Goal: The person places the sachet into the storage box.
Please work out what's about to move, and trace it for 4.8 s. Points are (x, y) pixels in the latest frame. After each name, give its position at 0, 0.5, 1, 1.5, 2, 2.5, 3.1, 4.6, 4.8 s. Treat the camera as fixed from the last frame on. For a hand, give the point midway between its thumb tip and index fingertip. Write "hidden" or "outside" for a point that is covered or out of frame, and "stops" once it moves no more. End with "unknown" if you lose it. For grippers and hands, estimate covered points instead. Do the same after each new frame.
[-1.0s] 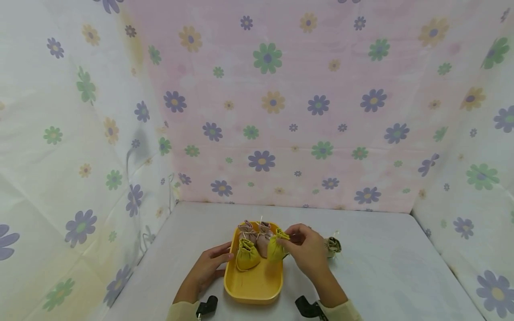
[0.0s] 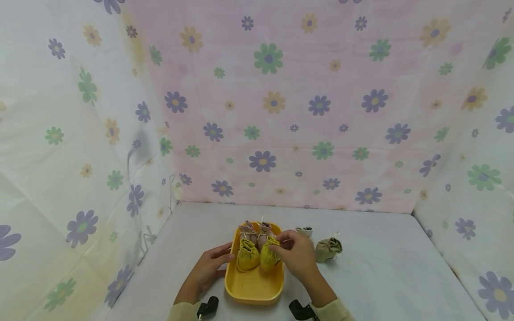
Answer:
pale blue-gray drawstring sachet: (304, 233) (304, 233) (304, 233) (304, 233) (304, 233) (304, 233) (304, 233) (300, 242) (301, 243)
right hand: (267, 243) (266, 245) (265, 247) (265, 247) (267, 244) (277, 238) (291, 231) (300, 235) (301, 236)

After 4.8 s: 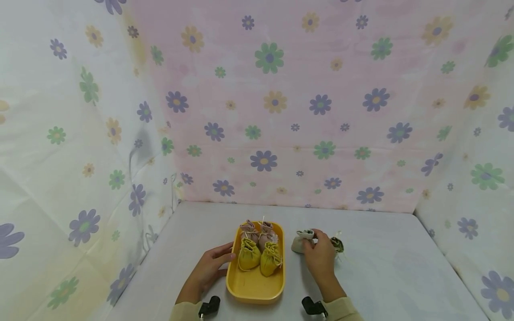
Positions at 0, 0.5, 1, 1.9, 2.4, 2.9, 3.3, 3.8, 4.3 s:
pale blue-gray drawstring sachet: (301, 242) (300, 245) (299, 244) (293, 250) (284, 256) (271, 263) (261, 268) (249, 270) (244, 273)
right hand: (302, 235) (302, 236) (300, 233) (292, 234) (281, 240) (266, 249) (256, 253) (245, 257) (239, 262)

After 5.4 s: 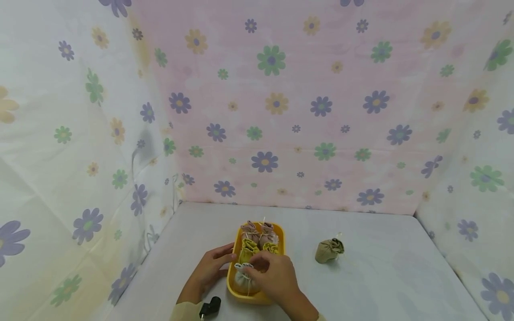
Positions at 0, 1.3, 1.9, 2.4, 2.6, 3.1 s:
olive green drawstring sachet: (328, 251) (329, 251) (308, 251) (281, 270) (275, 273) (271, 279)
right hand: (241, 265) (326, 242) (308, 239) (277, 254) (269, 259) (261, 267)

